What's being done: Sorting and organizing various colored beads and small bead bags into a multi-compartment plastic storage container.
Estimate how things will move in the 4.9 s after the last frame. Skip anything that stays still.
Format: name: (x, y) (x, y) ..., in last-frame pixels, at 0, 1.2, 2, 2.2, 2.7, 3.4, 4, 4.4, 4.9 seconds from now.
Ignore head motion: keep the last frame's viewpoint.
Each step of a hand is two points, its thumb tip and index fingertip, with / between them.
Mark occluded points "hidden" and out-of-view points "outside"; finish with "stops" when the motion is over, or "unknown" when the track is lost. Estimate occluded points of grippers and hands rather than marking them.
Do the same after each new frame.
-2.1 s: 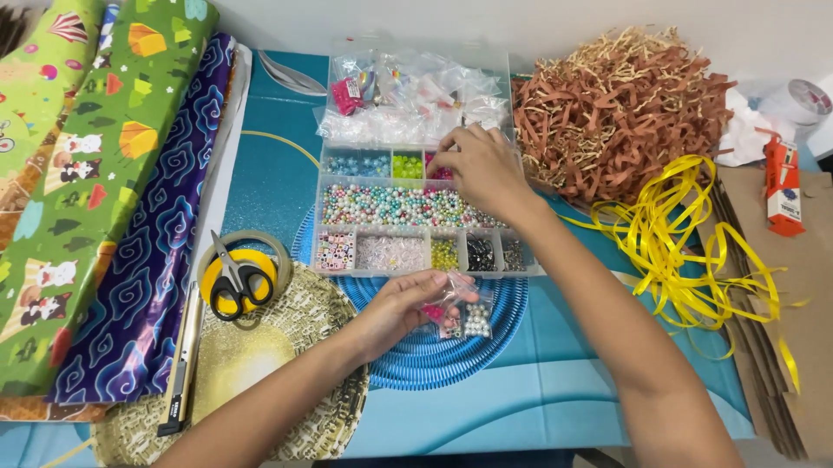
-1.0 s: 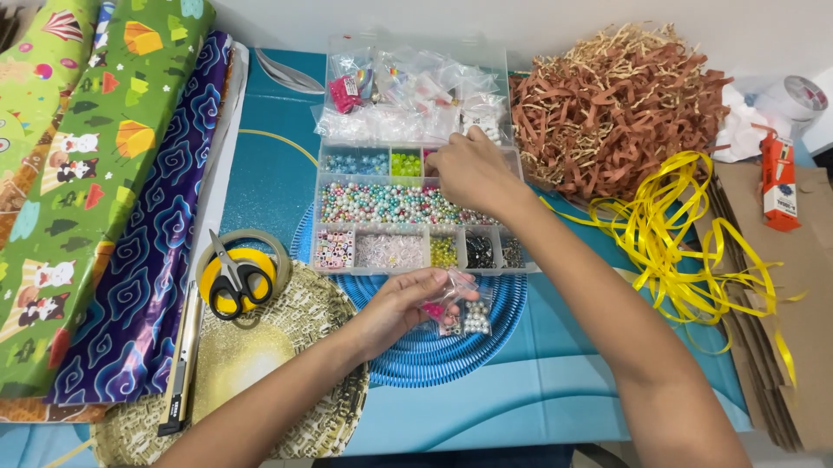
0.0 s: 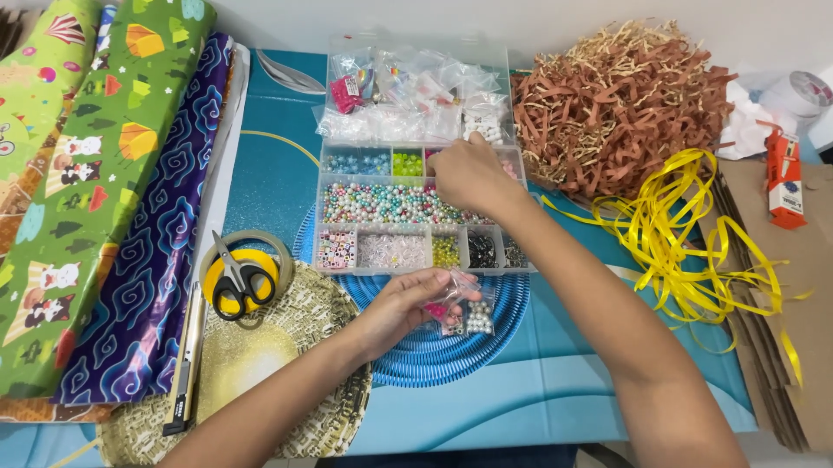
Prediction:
pink bead: hidden hidden hidden hidden (472, 230) (472, 278) (482, 265) (475, 273) (473, 276)
right hand: (445, 179)/(438, 185) (437, 176)/(432, 182) (429, 183)/(432, 180) (431, 183)/(434, 180) (473, 236)/(472, 232) (479, 275)/(475, 272) (487, 263)/(477, 242) (477, 276)/(472, 252) (479, 276)/(473, 262)

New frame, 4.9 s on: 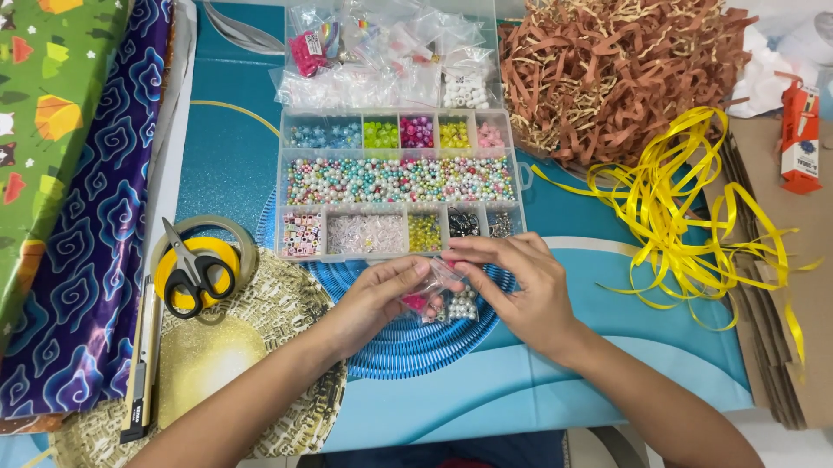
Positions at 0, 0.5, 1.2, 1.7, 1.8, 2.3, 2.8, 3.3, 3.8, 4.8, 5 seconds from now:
right hand: (457, 263)/(450, 247) (455, 262)/(447, 236) (458, 263)/(441, 228) (455, 177)/(443, 169) (442, 146)/(433, 145) (423, 130)/(418, 138) (423, 133)/(419, 143) (417, 131)/(419, 149) (415, 146)/(421, 161) (405, 143)/(416, 145) (409, 152)/(419, 149)

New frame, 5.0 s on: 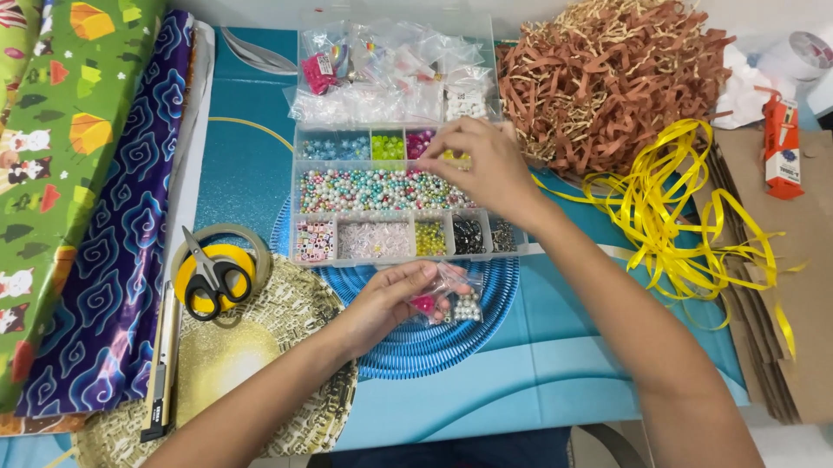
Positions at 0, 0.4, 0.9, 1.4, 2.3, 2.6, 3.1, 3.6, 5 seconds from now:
pink bead: (419, 162) (461, 261) hidden hidden hidden hidden hidden hidden hidden
right hand: (418, 163)/(427, 161) (463, 257)/(456, 250) (465, 264)/(455, 257) (462, 264)/(456, 258) (420, 144)/(422, 150) (419, 148)/(424, 153) (418, 150)/(423, 155) (416, 156)/(421, 164) (415, 197)/(421, 195)

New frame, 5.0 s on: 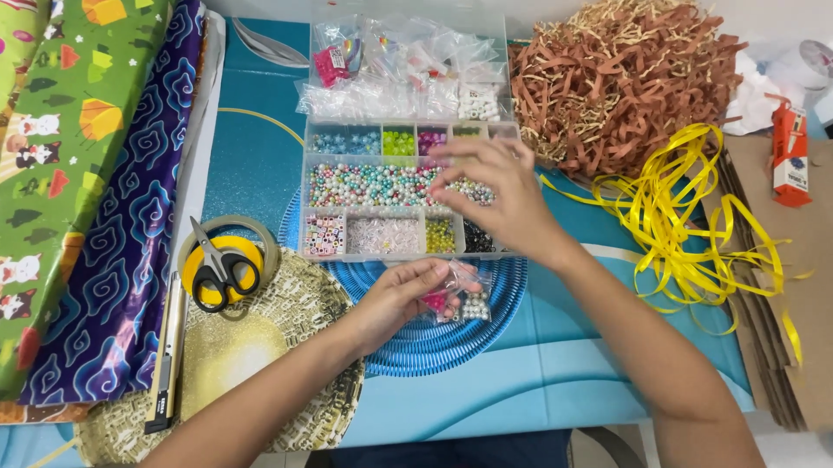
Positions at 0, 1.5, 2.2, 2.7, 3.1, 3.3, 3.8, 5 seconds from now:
small clear bag of pink beads: (445, 289) (449, 288) (449, 288) (450, 285) (465, 278) (465, 287) (457, 297) (443, 284)
pink bead: (431, 192) (472, 269) (474, 268) hidden hidden hidden hidden hidden
left hand: (446, 266)/(473, 274) (450, 265)/(474, 277) (450, 266)/(474, 278) (447, 267)/(470, 273) (437, 247)/(479, 259) (436, 248)/(476, 260) (452, 275)/(481, 278) (464, 315)/(465, 254)
right hand: (430, 194)/(434, 192) (476, 266)/(476, 262) (480, 269)/(462, 255) (478, 273)/(473, 265) (487, 271)/(500, 273) (486, 277)/(500, 278) (474, 282)/(482, 286) (428, 153)/(433, 149)

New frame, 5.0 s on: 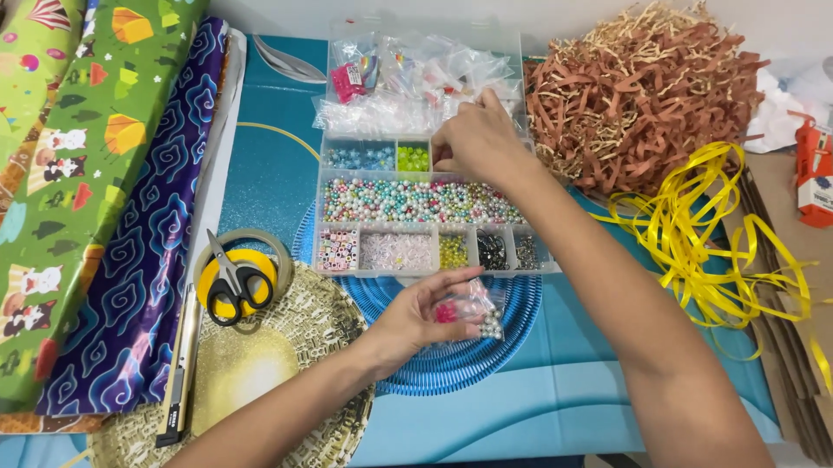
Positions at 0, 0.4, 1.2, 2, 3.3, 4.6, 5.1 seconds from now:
left hand: (477, 337)/(478, 273) (474, 308)/(481, 289) (468, 305)/(477, 284) (467, 308)/(477, 284) (469, 310)/(479, 285) (490, 329)/(487, 323) (491, 329)/(490, 321)
right hand: (441, 170)/(446, 165) (439, 169)/(441, 167) (442, 167)/(446, 166) (450, 167)/(444, 180) (460, 178)/(451, 181) (492, 304)/(485, 290) (488, 309)/(476, 292)

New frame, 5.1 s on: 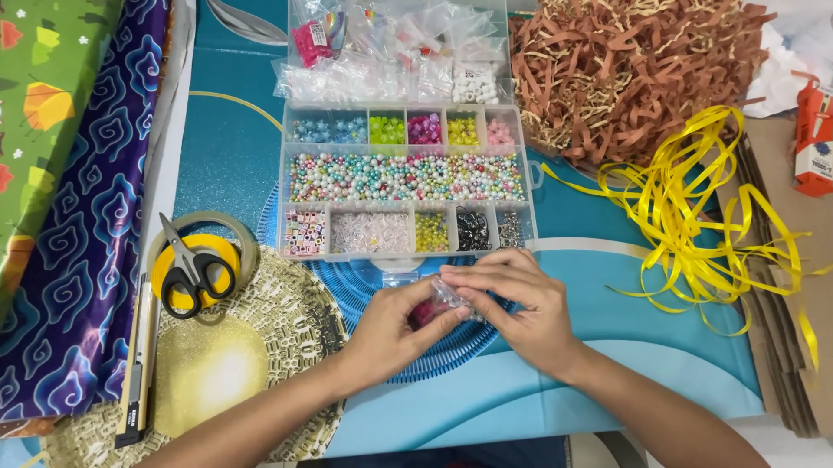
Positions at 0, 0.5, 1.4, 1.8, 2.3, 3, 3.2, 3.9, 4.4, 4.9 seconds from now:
small clear bag of pink beads: (435, 303) (459, 284) (447, 316) (440, 301) (435, 299) (433, 297) (432, 296) (432, 295) (431, 291) (428, 285)
left hand: (464, 314)/(465, 305) (461, 313)/(474, 280) (446, 288)/(479, 306) (434, 272)/(463, 290) (433, 270)/(468, 278) (429, 266)/(466, 271) (430, 266)/(466, 272) (429, 265)/(466, 270) (427, 263)/(462, 267) (419, 254)/(453, 260)
right hand: (460, 294)/(447, 275) (481, 275)/(489, 266) (467, 296)/(467, 297) (467, 205)/(461, 196) (458, 125)/(412, 121) (441, 123)/(421, 124) (418, 130)/(424, 130) (415, 134)/(418, 134) (414, 135)/(418, 135) (445, 206)/(450, 197)

